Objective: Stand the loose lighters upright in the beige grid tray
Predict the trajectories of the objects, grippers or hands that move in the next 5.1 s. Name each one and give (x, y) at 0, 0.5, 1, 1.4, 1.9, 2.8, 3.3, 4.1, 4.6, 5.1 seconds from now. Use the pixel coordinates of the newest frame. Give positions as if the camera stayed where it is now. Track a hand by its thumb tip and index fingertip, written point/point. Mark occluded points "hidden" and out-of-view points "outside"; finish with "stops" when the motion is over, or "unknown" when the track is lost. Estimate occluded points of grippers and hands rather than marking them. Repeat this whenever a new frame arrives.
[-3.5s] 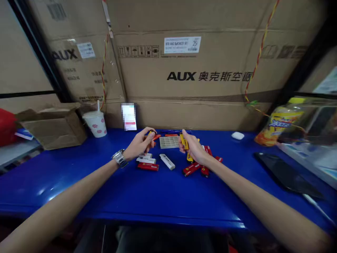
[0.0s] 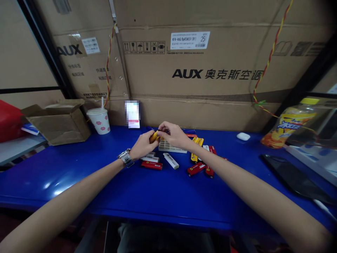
yellow lighter: (154, 136) (163, 137) stops
yellow lighter: (195, 141) (195, 141) (195, 141) (195, 141) (196, 141) (195, 131) (199, 132) (170, 135) (163, 137) (165, 137)
left hand: (158, 140)/(154, 141) (154, 141)/(157, 139) (157, 146)/(162, 147) (159, 146)/(163, 148) (158, 147)/(164, 148) (160, 148)/(166, 148) (161, 148)/(167, 149) (159, 148)/(162, 150) (159, 149)/(162, 151) (159, 147)/(162, 146)
right hand: (158, 132)/(160, 133) (165, 131)/(165, 132) (179, 127)/(176, 127) (195, 136)/(192, 136) (196, 145)/(188, 142) (189, 133)/(193, 132) (197, 121)/(198, 134) (170, 131)/(172, 136) (164, 133)/(163, 133) (189, 135)/(183, 135)

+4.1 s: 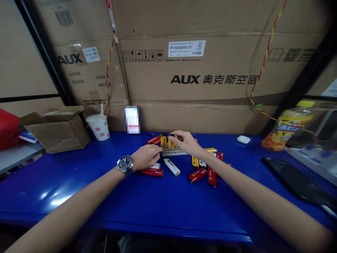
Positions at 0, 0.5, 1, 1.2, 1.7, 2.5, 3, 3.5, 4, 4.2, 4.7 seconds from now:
yellow lighter: (171, 142) (163, 144) stops
yellow lighter: (211, 150) (211, 150) (211, 150) (211, 150) (208, 151) (201, 159) (189, 154) (187, 152) (192, 150) (191, 153) (196, 149)
yellow lighter: (195, 161) (195, 161) (195, 161) (195, 161) (195, 161) (195, 161) (174, 151) (170, 151) (165, 145) stops
left hand: (159, 154)/(162, 157) (159, 156)/(162, 157) (159, 153)/(162, 153) (158, 147)/(162, 140) (160, 149)/(165, 144) (162, 153)/(166, 152) (175, 159)/(170, 158) (168, 150)/(166, 152) (165, 148)/(167, 142) (166, 148)/(166, 143) (168, 147)/(162, 153)
right hand: (169, 137)/(172, 142) (164, 139)/(163, 139) (189, 140)/(183, 141) (211, 147)/(200, 145) (211, 155)/(202, 149) (201, 164)/(188, 163) (173, 156)/(173, 150) (180, 156)/(176, 149) (180, 150)/(181, 142) (178, 153)/(178, 147) (182, 144)/(183, 152)

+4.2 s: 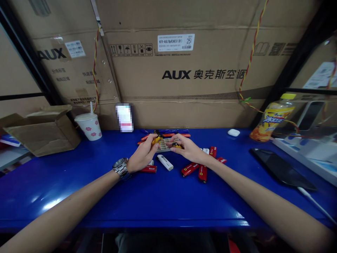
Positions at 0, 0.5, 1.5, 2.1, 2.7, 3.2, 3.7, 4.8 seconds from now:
yellow lighter: (179, 146) (182, 141) (184, 141) (181, 143) (161, 139) (157, 142) hidden hidden
yellow lighter: (156, 140) (154, 141) (151, 145) (150, 143) (148, 139) (152, 136) (155, 141) (158, 145)
left hand: (158, 144)/(159, 138) (160, 142)/(155, 148) (158, 146)/(150, 151) (154, 144)/(147, 148) (152, 140)/(147, 143) (152, 137)/(151, 141) (156, 140)/(154, 143) (147, 148)/(143, 152)
right hand: (171, 148)/(170, 142) (174, 138)/(175, 146) (178, 144)/(185, 148) (177, 133)/(173, 141) (161, 136)/(165, 138) (160, 139)/(159, 142) (167, 138)/(164, 133) (164, 162)/(168, 159)

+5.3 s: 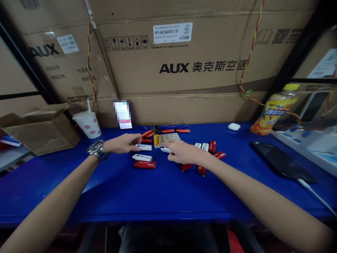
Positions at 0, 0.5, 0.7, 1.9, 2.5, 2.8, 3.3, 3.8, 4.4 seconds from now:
white lighter: (166, 150) (171, 135) (173, 134) (180, 133) (180, 131) (175, 131) (161, 128) (160, 130) hidden
white lighter: (145, 147) (151, 146) (158, 148) (142, 134) (141, 135) (142, 135) (143, 136) (146, 138) (152, 133)
left hand: (142, 149)/(139, 146) (151, 146)/(152, 143) (155, 149)/(155, 147) (152, 132)/(145, 137) (155, 140)/(144, 138) (154, 141)/(144, 139) (155, 141)/(146, 139) (155, 142)/(149, 141) (154, 142)/(153, 139)
right hand: (171, 154)/(168, 153) (167, 136)/(171, 141) (167, 133)/(174, 141) (171, 134)/(180, 138) (166, 134)/(176, 137) (174, 122)/(169, 127) (162, 124)/(161, 126) (163, 131)/(161, 131) (156, 128)/(159, 127)

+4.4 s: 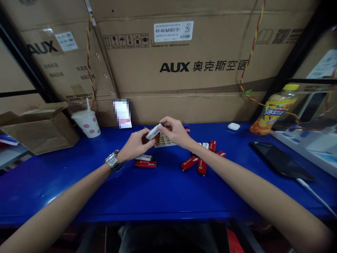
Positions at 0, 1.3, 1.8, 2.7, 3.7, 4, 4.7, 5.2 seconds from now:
white lighter: (153, 132) (162, 131) stops
white lighter: (144, 157) (147, 145) (152, 147) (144, 136) (144, 138) (145, 138) (148, 141) (151, 142)
white lighter: (198, 147) (198, 147) (193, 148) (183, 136) (184, 137) (179, 135) (164, 135) (165, 143)
left hand: (155, 141)/(154, 138) (149, 142)/(149, 135) (155, 149)/(155, 149) (153, 132)/(145, 143) (152, 140)/(142, 145) (151, 141)/(143, 144) (154, 144)/(151, 145) (156, 144)/(155, 144)
right hand: (157, 127)/(160, 127) (191, 136)/(188, 137) (198, 150)/(191, 149) (179, 126)/(182, 141) (184, 127)/(183, 140) (174, 131)/(174, 133) (167, 134)/(162, 129) (168, 137)/(163, 131)

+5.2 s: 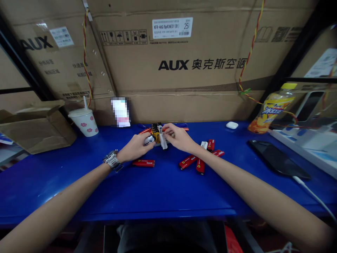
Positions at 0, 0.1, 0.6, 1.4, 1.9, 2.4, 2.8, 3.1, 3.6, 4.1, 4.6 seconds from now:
white lighter: (149, 141) (149, 141) (149, 140) (149, 141) (150, 142) (151, 143) (151, 144) (151, 144) (151, 142) (152, 140) (162, 136)
white lighter: (163, 141) (164, 145) (165, 153) (174, 124) (167, 130) (161, 133) stops
right hand: (166, 135)/(162, 130) (170, 140)/(161, 136) (171, 150)/(162, 153) (172, 126)/(174, 126) (165, 129)/(166, 131) (163, 130)/(160, 126) (162, 130)/(158, 129) (164, 134)/(161, 129) (157, 135)/(158, 138) (157, 136)/(160, 135) (164, 131)/(165, 129)

